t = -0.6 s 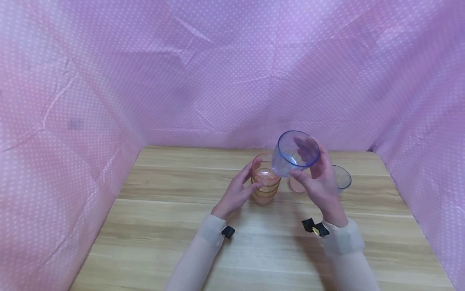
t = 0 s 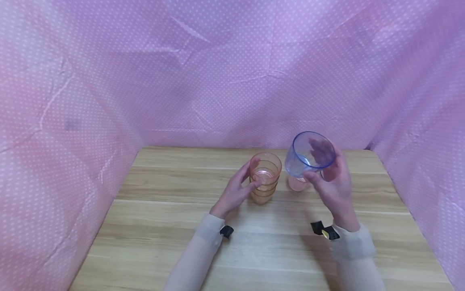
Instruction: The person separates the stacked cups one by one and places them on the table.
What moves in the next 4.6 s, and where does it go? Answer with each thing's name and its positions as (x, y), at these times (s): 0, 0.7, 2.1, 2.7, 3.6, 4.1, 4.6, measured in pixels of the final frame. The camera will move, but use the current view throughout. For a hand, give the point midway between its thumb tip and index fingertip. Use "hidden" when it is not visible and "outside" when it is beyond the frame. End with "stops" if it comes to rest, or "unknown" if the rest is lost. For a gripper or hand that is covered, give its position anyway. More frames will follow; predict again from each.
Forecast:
clear blue plastic cup: (309, 155) (336, 160) (374, 170) (371, 177) (362, 185) stops
right hand: (315, 156) (341, 161) (383, 170) (380, 175) (369, 185) (370, 185) (380, 176)

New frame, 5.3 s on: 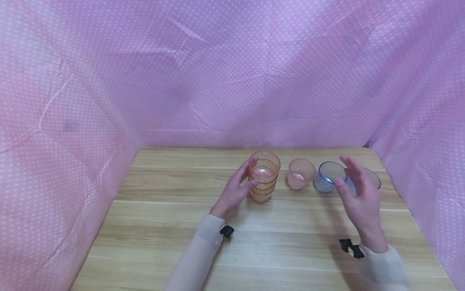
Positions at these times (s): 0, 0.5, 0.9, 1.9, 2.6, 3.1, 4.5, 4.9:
clear pink plastic cup: (264, 169) (264, 169) (264, 169) (263, 169) (263, 168) (264, 167) (280, 162) (321, 168)
right hand: (342, 170) (298, 172) (271, 166) (266, 169) (263, 167) (264, 167) (282, 160) (323, 170)

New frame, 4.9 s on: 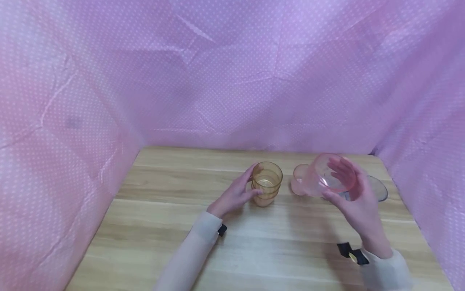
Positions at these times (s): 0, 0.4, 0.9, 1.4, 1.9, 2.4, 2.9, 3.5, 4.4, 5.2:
clear pink plastic cup: (329, 175) (354, 190) (377, 208) (381, 219) stops
right hand: (331, 177) (360, 192) (385, 206) (387, 217) (383, 222) (391, 220) (382, 204) (324, 192) (275, 175) (269, 176)

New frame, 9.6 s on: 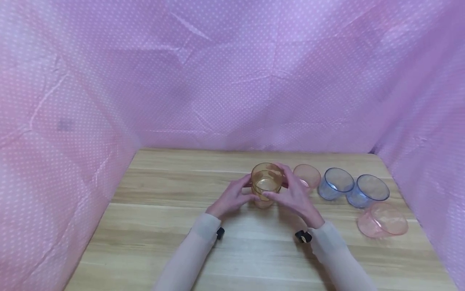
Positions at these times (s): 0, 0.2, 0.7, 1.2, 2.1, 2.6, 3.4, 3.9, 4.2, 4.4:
clear amber plastic cup: (267, 179) (268, 178) (269, 179) (270, 176) (287, 177) (306, 183) (335, 201) (339, 209) stops
right hand: (266, 179) (267, 179) (269, 179) (271, 177) (288, 178) (307, 184) (337, 200) (343, 210) stops

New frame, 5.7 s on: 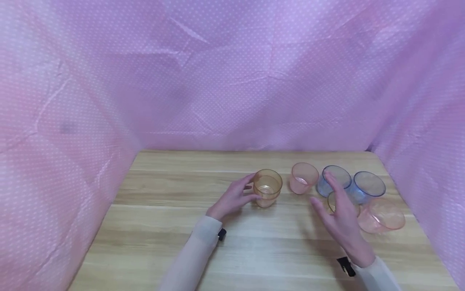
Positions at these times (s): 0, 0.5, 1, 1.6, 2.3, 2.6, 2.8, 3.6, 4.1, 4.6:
right hand: (319, 187) (286, 181) (271, 178) (267, 184) (266, 184) (266, 184) (266, 185) (267, 186) stops

